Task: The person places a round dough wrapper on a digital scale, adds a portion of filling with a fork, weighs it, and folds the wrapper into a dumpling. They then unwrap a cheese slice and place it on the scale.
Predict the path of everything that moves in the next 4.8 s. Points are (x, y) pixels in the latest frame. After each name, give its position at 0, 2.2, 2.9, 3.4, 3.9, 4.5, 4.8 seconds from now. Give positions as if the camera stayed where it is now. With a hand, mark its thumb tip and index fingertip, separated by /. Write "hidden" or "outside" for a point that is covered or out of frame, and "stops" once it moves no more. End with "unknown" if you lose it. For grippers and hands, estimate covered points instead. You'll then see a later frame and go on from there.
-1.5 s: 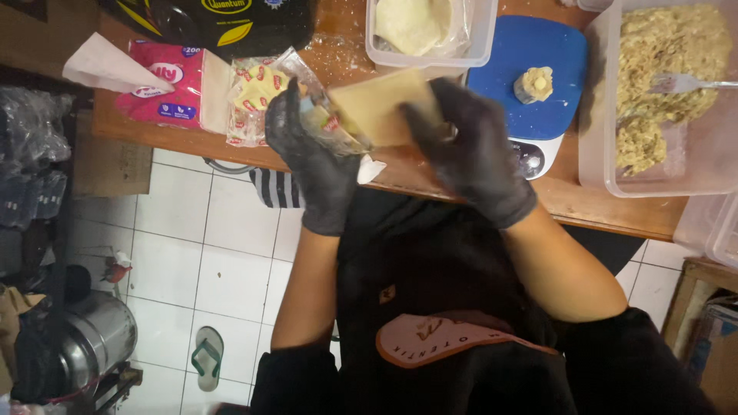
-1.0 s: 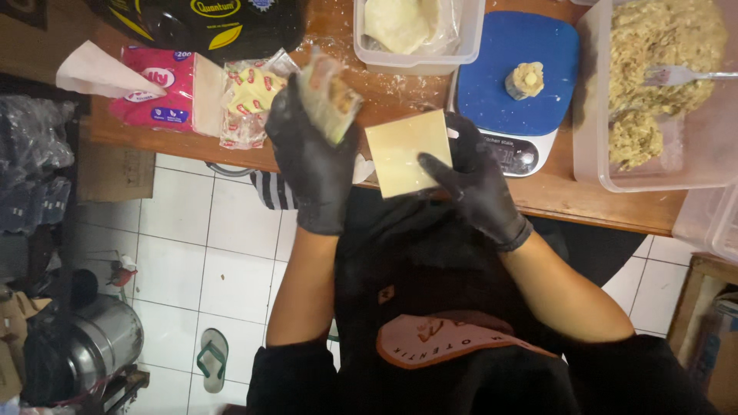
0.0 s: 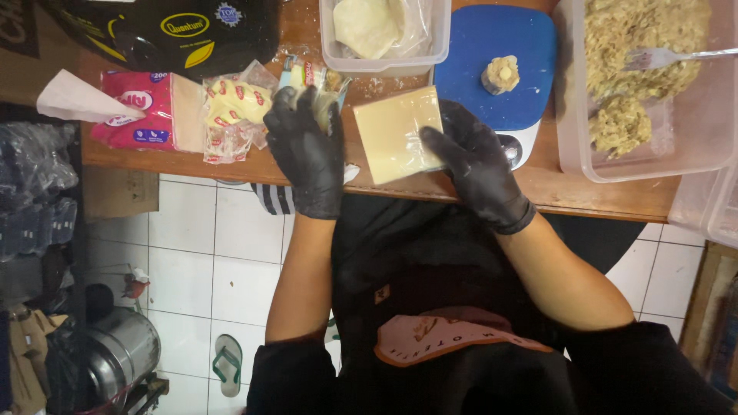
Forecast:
yellow cheese slice in clear film: (399, 135) (463, 119) (433, 123) (433, 148) (388, 136) (395, 147) (405, 152)
blue and yellow cheese packet: (311, 90) (304, 108) stops
metal fork: (678, 56) hidden (484, 150) (483, 125) (439, 124) (446, 176) (443, 166)
left hand: (331, 108)/(308, 93) (459, 143)/(456, 118) (423, 162)/(403, 136) (431, 148)/(404, 102) (412, 171)/(336, 149) (342, 115)/(406, 69) (388, 156)/(361, 126)
right hand: (418, 134)/(423, 101) (735, 76)/outside (512, 164)/(508, 155) (456, 153)/(446, 151) (416, 159)/(409, 151) (481, 184)/(460, 175) (477, 171)/(461, 169)

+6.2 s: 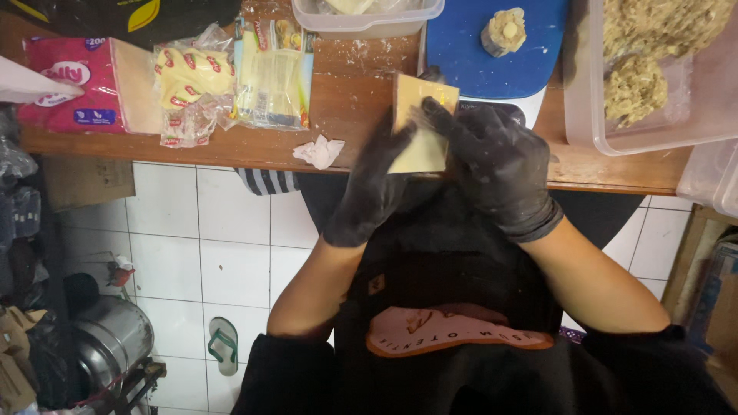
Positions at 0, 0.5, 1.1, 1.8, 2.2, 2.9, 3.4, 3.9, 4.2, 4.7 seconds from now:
yellow cheese slice in clear film: (422, 123) (428, 114) (413, 118) (422, 131) (417, 122) (400, 125) (381, 101) (348, 124) (365, 126) (377, 130)
metal fork: hidden hidden (507, 89) (476, 116) (537, 91) (520, 102) (508, 109) (464, 125) (440, 133) (431, 173)
left hand: (417, 154)/(406, 119) (408, 123)/(407, 109) (408, 114)/(397, 107) (441, 141)/(420, 127) (399, 143)/(368, 154) (366, 124)/(362, 132) (378, 133)/(302, 105) (396, 155)/(302, 122) (393, 154)/(330, 108) (327, 102)/(382, 48)
right hand: (465, 127)/(431, 104) (477, 112)/(451, 91) (494, 94)/(487, 64) (464, 96)/(467, 91) (497, 86)/(515, 106) (465, 87)/(468, 90) (456, 97)/(451, 113) (451, 163)/(455, 121) (475, 161)/(451, 132) (446, 204)/(435, 172)

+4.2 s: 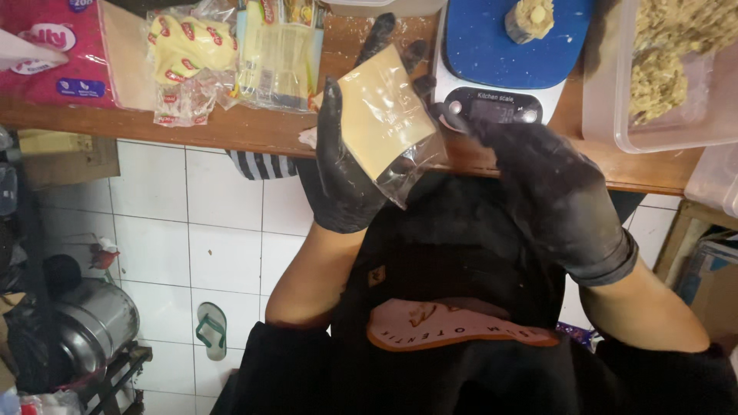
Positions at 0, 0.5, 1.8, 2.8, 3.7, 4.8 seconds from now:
yellow cheese slice in clear film: (383, 113) (390, 117) (392, 120) (392, 120) (398, 124) (432, 93)
metal fork: (459, 123) (444, 166) (447, 157) (448, 165) (444, 152) (469, 87)
left hand: (409, 144)/(346, 91) (339, 85)/(398, 28) (357, 90)/(402, 37) (362, 95)/(399, 42) (373, 95)/(417, 48) (391, 157)/(405, 175)
right hand: (493, 154)/(471, 123) (458, 199)/(449, 164) (466, 188)/(459, 164) (469, 190)/(460, 169) (467, 178)/(457, 145) (472, 89)/(475, 105)

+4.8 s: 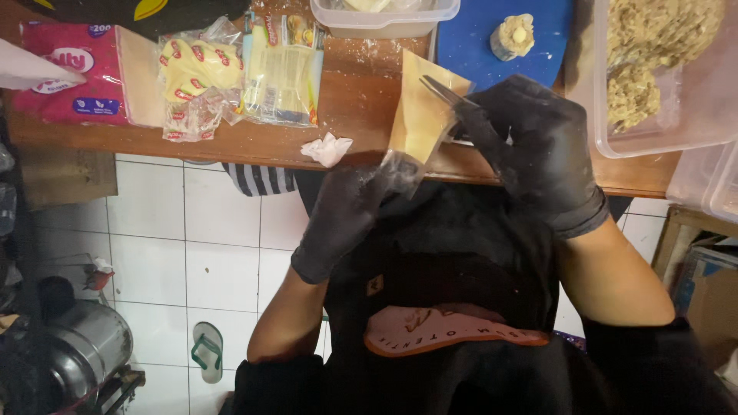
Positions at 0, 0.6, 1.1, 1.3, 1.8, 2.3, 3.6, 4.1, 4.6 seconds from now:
yellow cheese slice in clear film: (426, 107) (383, 124) (384, 123) (379, 116) (384, 118) (377, 148) (362, 131) stops
metal fork: (459, 101) (500, 96) (503, 114) (510, 114) (510, 114) (515, 101) hidden (403, 75) (411, 66)
crumpled white tissue: (326, 149) (326, 149) (326, 149) (326, 149) (326, 149) (326, 149) (326, 149) (307, 142) (273, 42)
left hand: (389, 167)/(402, 184) (342, 179)/(349, 173) (341, 173)/(332, 160) (342, 174)/(328, 162) (330, 170)/(330, 162) (315, 179)/(329, 173) (300, 155)/(312, 152) (315, 146)/(309, 127) (272, 78)/(273, 52)
right hand: (462, 103)/(465, 117) (485, 94)/(478, 110) (504, 124)/(443, 99) (488, 127)/(455, 109) (460, 125)/(465, 127) (468, 114)/(457, 100) (384, 97)/(413, 40) (420, 77)/(425, 82) (428, 67)/(435, 75)

